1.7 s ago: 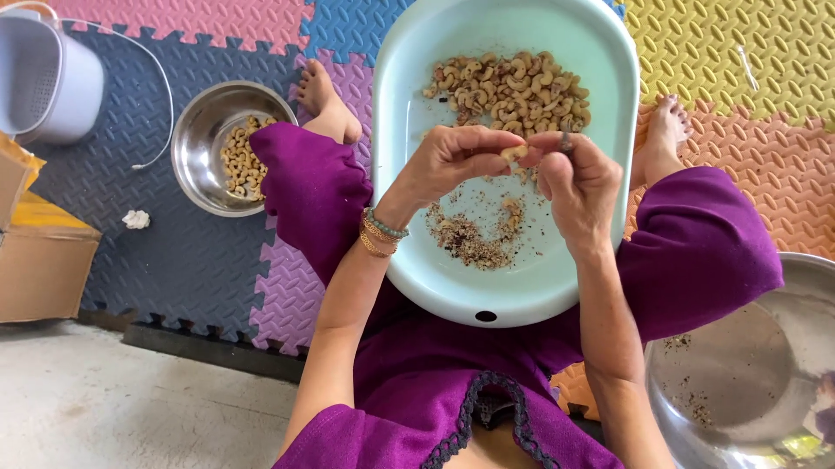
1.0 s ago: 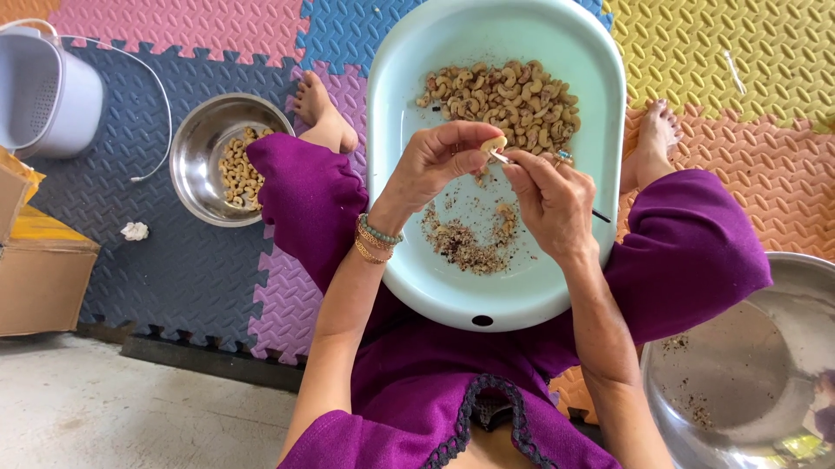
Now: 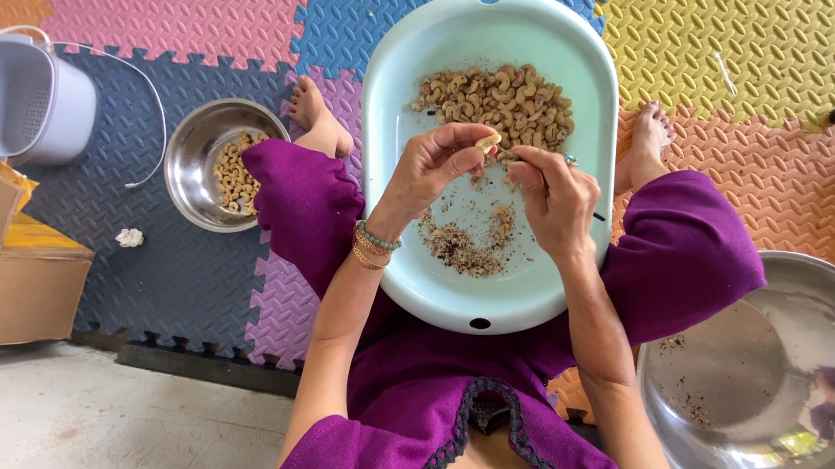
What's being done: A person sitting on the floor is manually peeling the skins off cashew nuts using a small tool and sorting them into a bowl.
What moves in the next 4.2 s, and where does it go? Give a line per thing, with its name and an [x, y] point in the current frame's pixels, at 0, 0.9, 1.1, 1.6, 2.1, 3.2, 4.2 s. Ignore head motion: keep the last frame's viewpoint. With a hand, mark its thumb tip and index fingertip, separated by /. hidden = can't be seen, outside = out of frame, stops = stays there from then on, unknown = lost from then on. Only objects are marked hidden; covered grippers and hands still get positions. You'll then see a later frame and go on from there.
small black-handled peeling knife: [548, 182] [545, 186] [536, 185] [548, 181] [570, 183] [539, 177] [555, 175]
left hand: [479, 153]/[490, 133] [481, 156]/[494, 138] [478, 151]/[492, 134] [474, 150]/[490, 135] [478, 153]/[491, 138] [491, 166]/[495, 140] [237, 162]/[201, 143]
right hand: [517, 164]/[516, 149] [513, 163]/[507, 158] [512, 168]/[504, 169] [514, 163]/[516, 153] [516, 159]/[524, 150] [512, 163]/[516, 153] [529, 152]/[532, 142]

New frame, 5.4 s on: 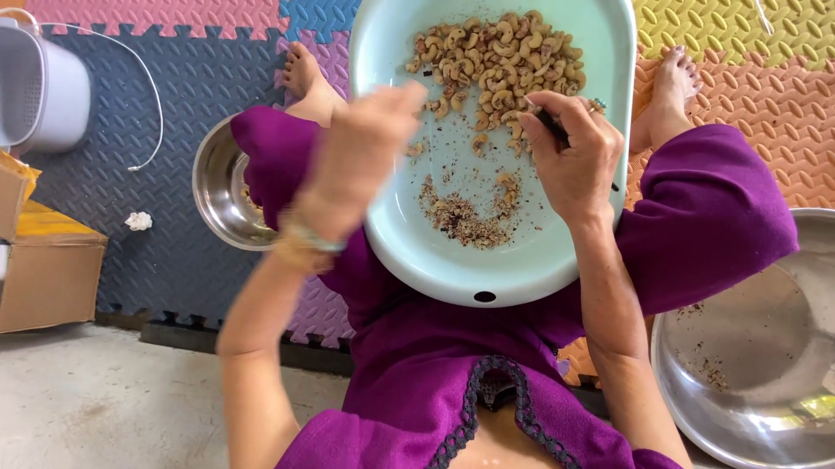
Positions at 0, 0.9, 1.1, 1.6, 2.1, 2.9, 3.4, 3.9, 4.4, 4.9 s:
small black-handled peeling knife: [561, 135] [563, 133] [565, 129] [542, 144] [541, 143] [541, 144] [544, 151] [548, 150] [550, 144] [557, 151]
cashew nut: hidden hidden [473, 89] [496, 117] [496, 106] [497, 115] [491, 108] stops
left hand: [404, 112]/[409, 111] [471, 115]/[475, 101] [479, 103]/[478, 104] [485, 107]/[494, 95] [491, 118]/[496, 91] [497, 140]/[497, 95] [486, 132]/[488, 89] [488, 141]/[493, 94] stops
right hand: [524, 117]/[536, 97] [531, 114]/[541, 99] [531, 108]/[542, 96] [496, 130]/[503, 104] [506, 123]/[509, 115] [506, 131]/[503, 127] [505, 135]/[499, 117] [501, 134]/[501, 117] [507, 123]/[512, 105] [505, 135]/[507, 119]

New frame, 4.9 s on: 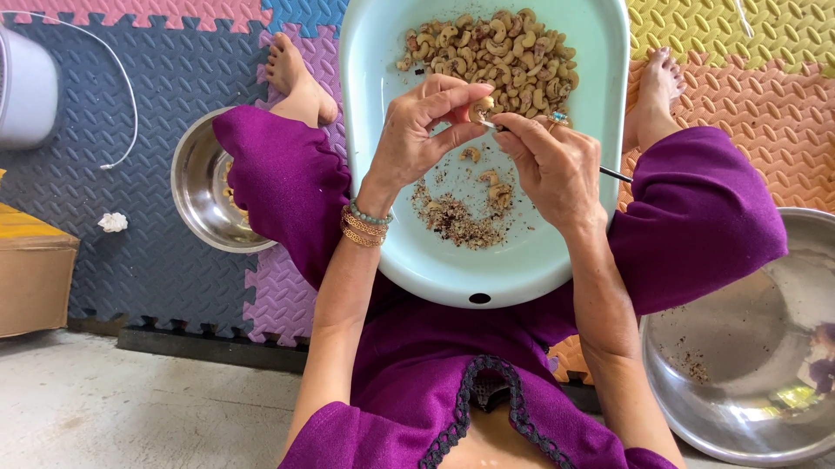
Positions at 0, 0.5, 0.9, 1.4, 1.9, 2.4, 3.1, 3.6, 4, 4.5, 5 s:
small black-handled peeling knife: [551, 150] [552, 147] [552, 147] [549, 143] [550, 146] [553, 147] [547, 145] [544, 145] [526, 148] [516, 142] [529, 146]
right hand: [499, 133]/[501, 117] [497, 131]/[501, 116] [496, 128]/[500, 112] [505, 122]/[511, 105] [498, 125]/[503, 112] [496, 130]/[501, 116] [501, 124]/[506, 109] [499, 126]/[500, 110] [498, 127]/[491, 120] [497, 129]/[483, 131] [510, 122]/[488, 143]

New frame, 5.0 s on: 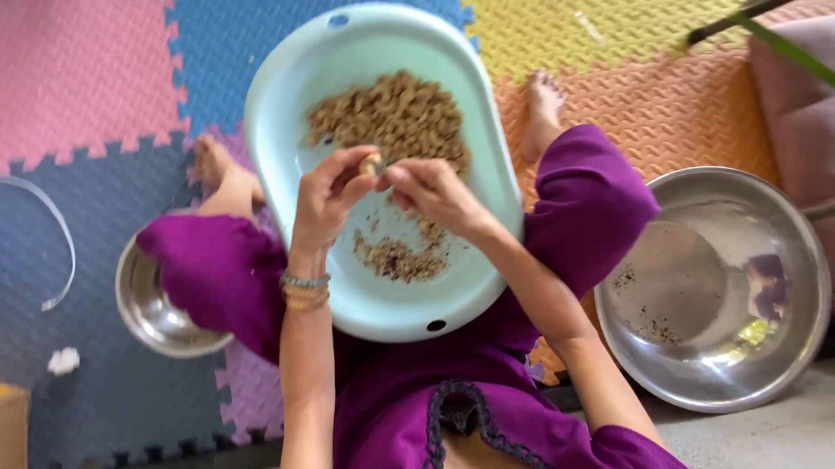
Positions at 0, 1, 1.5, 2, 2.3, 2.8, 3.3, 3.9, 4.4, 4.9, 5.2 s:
small black-handled peeling knife: [417, 186] [408, 157] [419, 180] [407, 166] [407, 168] [408, 177] [416, 182] stops
cashew nut: [370, 163] [372, 160] [374, 169] [362, 171] [363, 168] [357, 161] stops
left hand: [378, 177]/[374, 149] [368, 164]/[374, 147] [383, 188]/[373, 158] [382, 181]/[370, 146] [375, 183]/[363, 156] [360, 176]/[352, 142] [366, 180]/[349, 137] [358, 177]/[356, 146] stops
right hand: [393, 171]/[382, 192] [385, 166]/[387, 160] [389, 168]/[390, 170] [381, 174]/[382, 166] [377, 175]/[380, 165] [382, 171]/[366, 162] [383, 175]/[372, 164] stops

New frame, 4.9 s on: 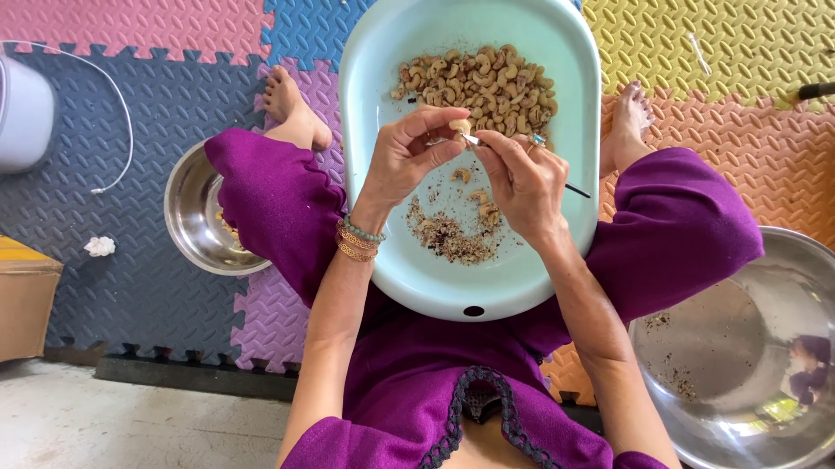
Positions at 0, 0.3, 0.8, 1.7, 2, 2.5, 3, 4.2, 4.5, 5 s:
small black-handled peeling knife: [523, 165] [522, 167] [528, 164] [529, 164] [542, 164] [515, 155] [523, 164] [541, 159] [513, 145] [516, 159]
right hand: [483, 149]/[478, 133] [482, 150]/[477, 137] [484, 150]/[480, 136] [485, 150]/[482, 138] [495, 142]/[486, 134] [480, 150]/[484, 124] [481, 147]/[475, 134] [494, 127]/[486, 118] [483, 139]/[485, 116] [475, 143]/[473, 128]

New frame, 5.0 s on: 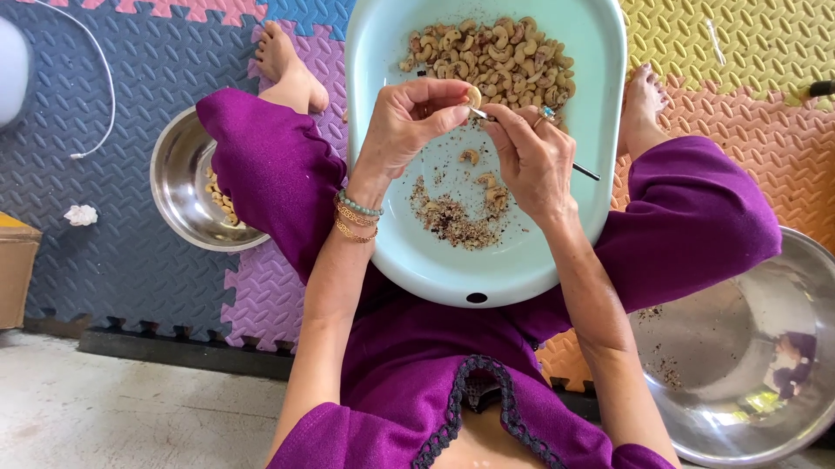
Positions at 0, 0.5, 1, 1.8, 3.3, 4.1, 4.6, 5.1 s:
small black-handled peeling knife: [531, 142] [539, 143] [530, 133] [526, 127] [534, 143] [541, 138] [548, 130] [493, 84]
cashew nut: [474, 96] [472, 98] [472, 99] [485, 111] [476, 101] hidden hidden hidden
left hand: [464, 117]/[465, 86] [463, 121]/[466, 93] [468, 115]/[462, 76] [481, 131]/[484, 101] [466, 122]/[469, 90] [325, 149]/[306, 114] [246, 185]/[217, 172] [278, 210]/[263, 206]
right hand: [488, 122]/[488, 106] [489, 117]/[491, 105] [494, 117]/[506, 88] [496, 117]/[503, 109] [486, 114]/[494, 100] [502, 112]/[506, 102] [507, 105]/[522, 85] [444, 62]/[446, 51]

